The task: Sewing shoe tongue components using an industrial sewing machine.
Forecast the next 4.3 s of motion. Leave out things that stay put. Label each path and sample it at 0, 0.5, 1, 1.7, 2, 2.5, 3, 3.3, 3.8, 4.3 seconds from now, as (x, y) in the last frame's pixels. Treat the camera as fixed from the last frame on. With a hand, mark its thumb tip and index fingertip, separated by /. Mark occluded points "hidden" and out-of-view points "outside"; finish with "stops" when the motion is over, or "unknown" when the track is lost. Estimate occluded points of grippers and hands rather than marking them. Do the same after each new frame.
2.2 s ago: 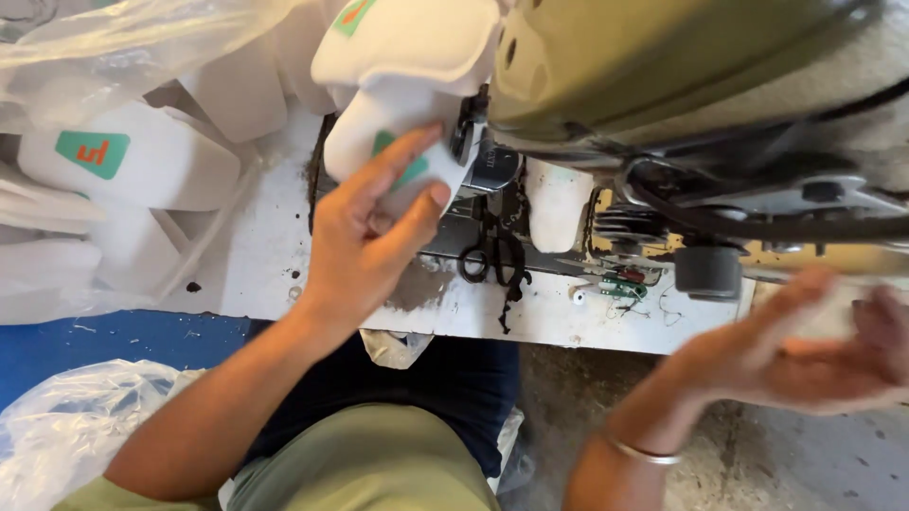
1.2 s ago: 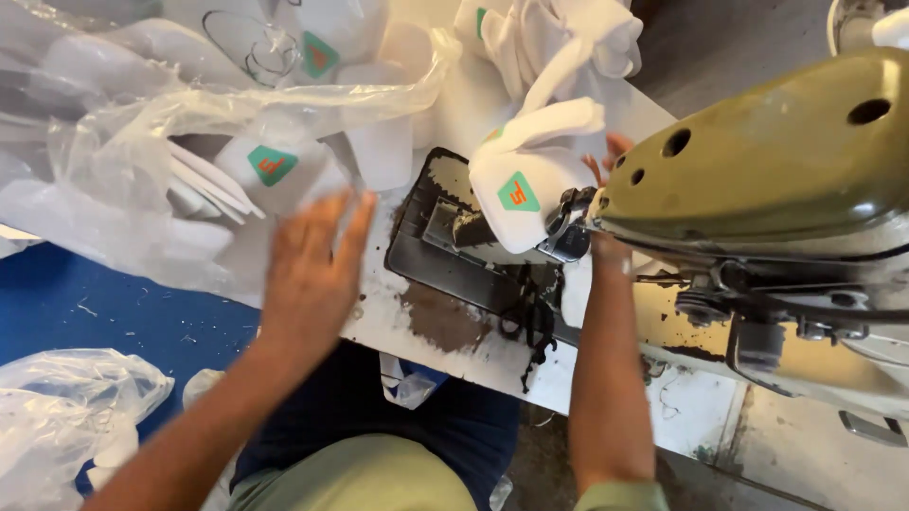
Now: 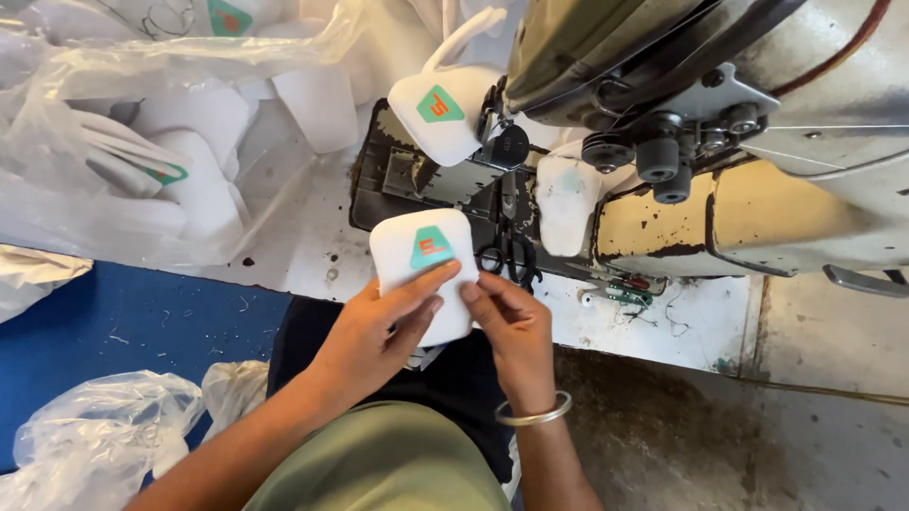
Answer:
white shoe tongue with green logo: (425, 274) (438, 153) (441, 116) (436, 84) (400, 105) (412, 139) (424, 116) (432, 95) (455, 93) (455, 93)
white shoe tongue with green logo: (315, 97) (315, 97) (315, 97) (315, 97) (315, 97) (315, 97) (315, 97) (315, 97) (301, 103) (400, 289)
left hand: (434, 312)/(451, 271) (486, 223)/(462, 127) (455, 193)/(470, 94) (434, 132)/(464, 60) (437, 153)/(416, 97) (419, 194)/(416, 163) (445, 170)/(436, 122) (439, 124)/(443, 83) (312, 127)/(255, 91) (381, 309)/(388, 275)
right hand: (470, 295)/(466, 275) (492, 173)/(508, 162) (749, 253)/(768, 267) (472, 140)/(499, 170) (473, 144)/(501, 166) (483, 141)/(504, 166) (517, 184)/(540, 177) (773, 239)/(812, 260) (546, 226)/(566, 214) (444, 281)/(420, 267)

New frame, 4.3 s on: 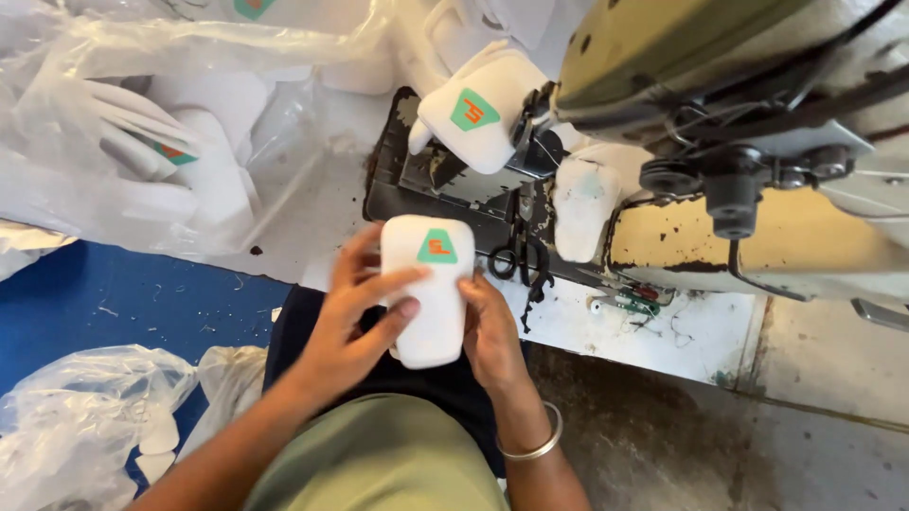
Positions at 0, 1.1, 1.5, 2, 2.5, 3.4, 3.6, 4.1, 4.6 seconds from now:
white shoe tongue with green logo: (428, 288) (487, 144) (477, 139) (482, 102) (429, 98) (450, 128) (465, 106) (477, 99) (477, 99)
white shoe tongue with green logo: (358, 60) (358, 60) (358, 60) (358, 60) (358, 60) (358, 60) (358, 60) (331, 44) (395, 281)
left hand: (413, 309)/(423, 275) (508, 211)/(509, 113) (483, 209)/(505, 112) (476, 150)/(517, 72) (473, 154)/(458, 81) (478, 176)/(473, 136) (485, 141)/(480, 99) (334, 79)/(329, 36) (377, 242)/(374, 198)
right hand: (471, 282)/(445, 265) (739, 223)/(782, 239) (795, 264)/(838, 281) (517, 158)/(536, 184) (517, 148)/(536, 175) (520, 166)/(544, 181) (758, 232)/(791, 254) (832, 279)/(850, 294) (435, 284)/(434, 250)

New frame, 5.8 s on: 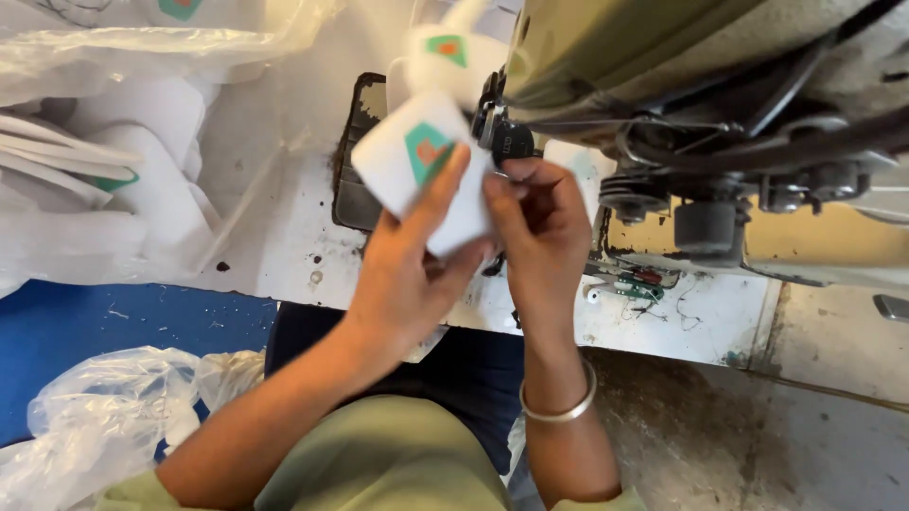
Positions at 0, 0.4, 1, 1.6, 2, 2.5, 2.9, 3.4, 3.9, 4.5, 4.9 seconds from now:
white shoe tongue with green logo: (426, 173) (425, 137) (433, 100) (379, 100) (409, 154) (408, 102) (424, 117) stops
white shoe tongue with green logo: hidden hidden hidden hidden hidden hidden hidden (332, 298) (396, 337) (425, 231) (428, 152)
left hand: (486, 254)/(469, 157) (444, 220)/(456, 102) (429, 175)/(473, 58) (414, 148)/(379, 77) (422, 219)/(408, 169) (427, 162)/(420, 101) (244, 217)/(216, 147) (253, 325)/(230, 296) (392, 384)/(418, 348) (473, 307)/(459, 222) (475, 233)/(461, 121)

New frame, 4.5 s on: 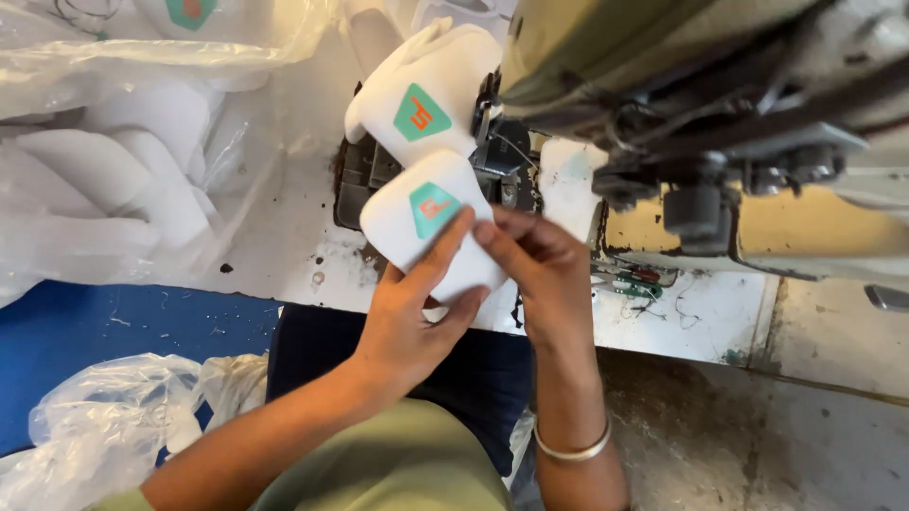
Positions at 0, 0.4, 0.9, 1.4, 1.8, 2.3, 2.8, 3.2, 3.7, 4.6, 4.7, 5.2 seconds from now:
white shoe tongue with green logo: (433, 224) (436, 153) (432, 127) (442, 94) (391, 108) (416, 165) (435, 117) stops
white shoe tongue with green logo: hidden hidden hidden hidden hidden hidden hidden hidden (331, 292) (434, 292) (441, 272) (451, 155)
left hand: (480, 297)/(467, 213) (482, 225)/(470, 119) (456, 209)/(466, 107) (444, 149)/(476, 66) (410, 150)/(397, 101) (440, 225)/(433, 189) (441, 160)/(449, 112) (230, 242)/(217, 186) (332, 304)/(306, 283) (454, 350)/(474, 292) (470, 339)/(484, 275) (480, 235)/(477, 128)
right hand: (486, 233)/(491, 214) (714, 220)/(774, 228) (772, 245)/(769, 259) (480, 157)/(510, 186) (481, 156)/(512, 183) (485, 165)/(516, 188) (815, 256)/(869, 282) (798, 281)/(827, 290) (380, 345)/(404, 274) (492, 295)/(480, 276) (501, 273)/(490, 251) (623, 199)/(650, 195)

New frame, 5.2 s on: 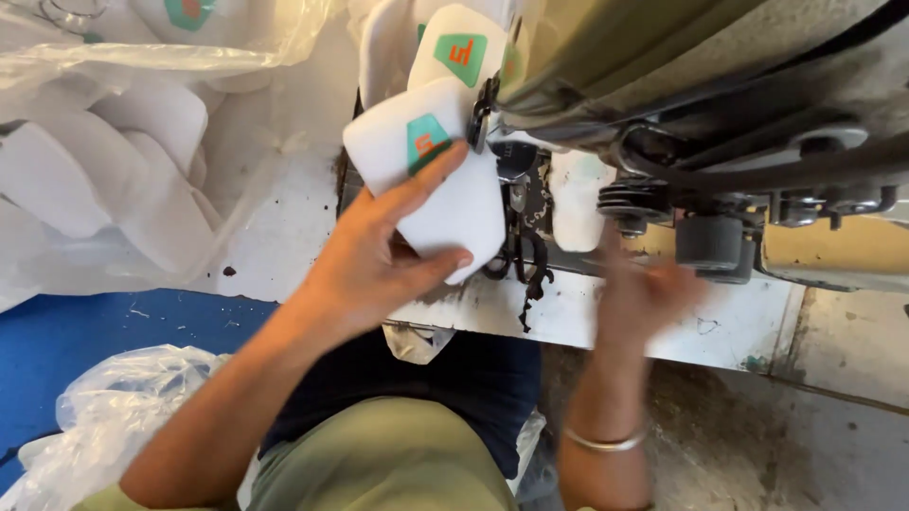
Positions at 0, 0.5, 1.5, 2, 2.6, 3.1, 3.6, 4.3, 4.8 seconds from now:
white shoe tongue with green logo: (429, 177) (412, 156) (366, 105) (403, 175) (407, 115) (428, 118) stops
white shoe tongue with green logo: hidden hidden hidden hidden hidden (72, 171) (381, 302) (414, 342) (381, 327)
left hand: (465, 256)/(459, 145) (423, 245)/(445, 125) (406, 172)/(379, 101) (433, 244)/(421, 192) (418, 166)/(428, 111) (124, 208)/(25, 160) (362, 369)/(314, 296) (385, 402)/(421, 322) (378, 395)/(401, 305)
right hand: (617, 216)/(646, 212) (816, 285)/(848, 303) (466, 165)/(501, 197) (471, 176)/(506, 201) (820, 296)/(884, 320) (612, 302)/(606, 281) (424, 310)/(419, 273) (467, 328)/(452, 313) (431, 401)/(435, 381)

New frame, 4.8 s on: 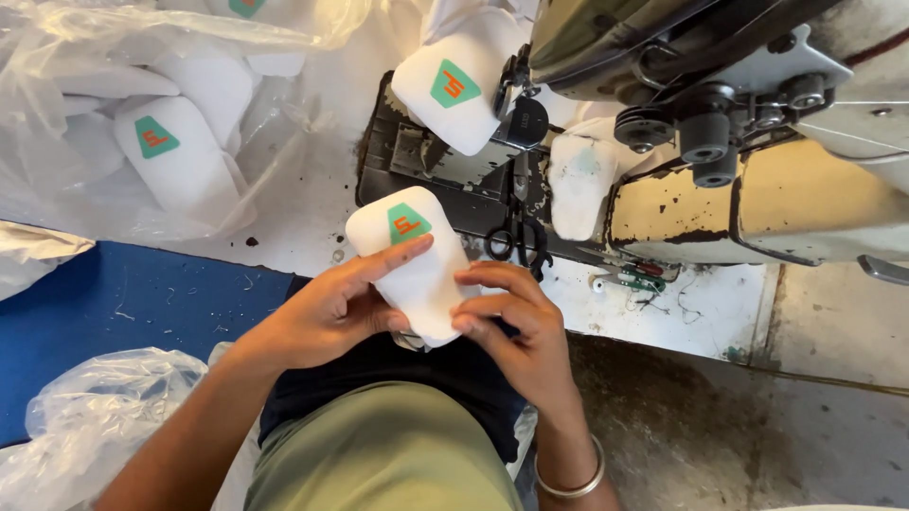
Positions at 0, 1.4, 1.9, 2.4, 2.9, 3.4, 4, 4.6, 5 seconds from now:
white shoe tongue with green logo: (412, 264) (447, 274) (460, 182) (452, 113) (467, 95) (416, 60) (436, 126) (465, 78) (467, 90)
white shoe tongue with green logo: (176, 160) (176, 160) (176, 160) (176, 160) (176, 160) (176, 160) (176, 160) (176, 160) (158, 135)
left hand: (406, 327)/(430, 247) (465, 327)/(484, 284) (507, 233)/(501, 152) (474, 168)/(489, 79) (469, 133)/(502, 54) (471, 103)/(451, 18) (465, 190)/(460, 140) (469, 105)/(487, 68) (204, 146)/(134, 101)
right hand: (455, 333)/(460, 314) (486, 321)/(491, 276) (519, 184)/(529, 171) unknown

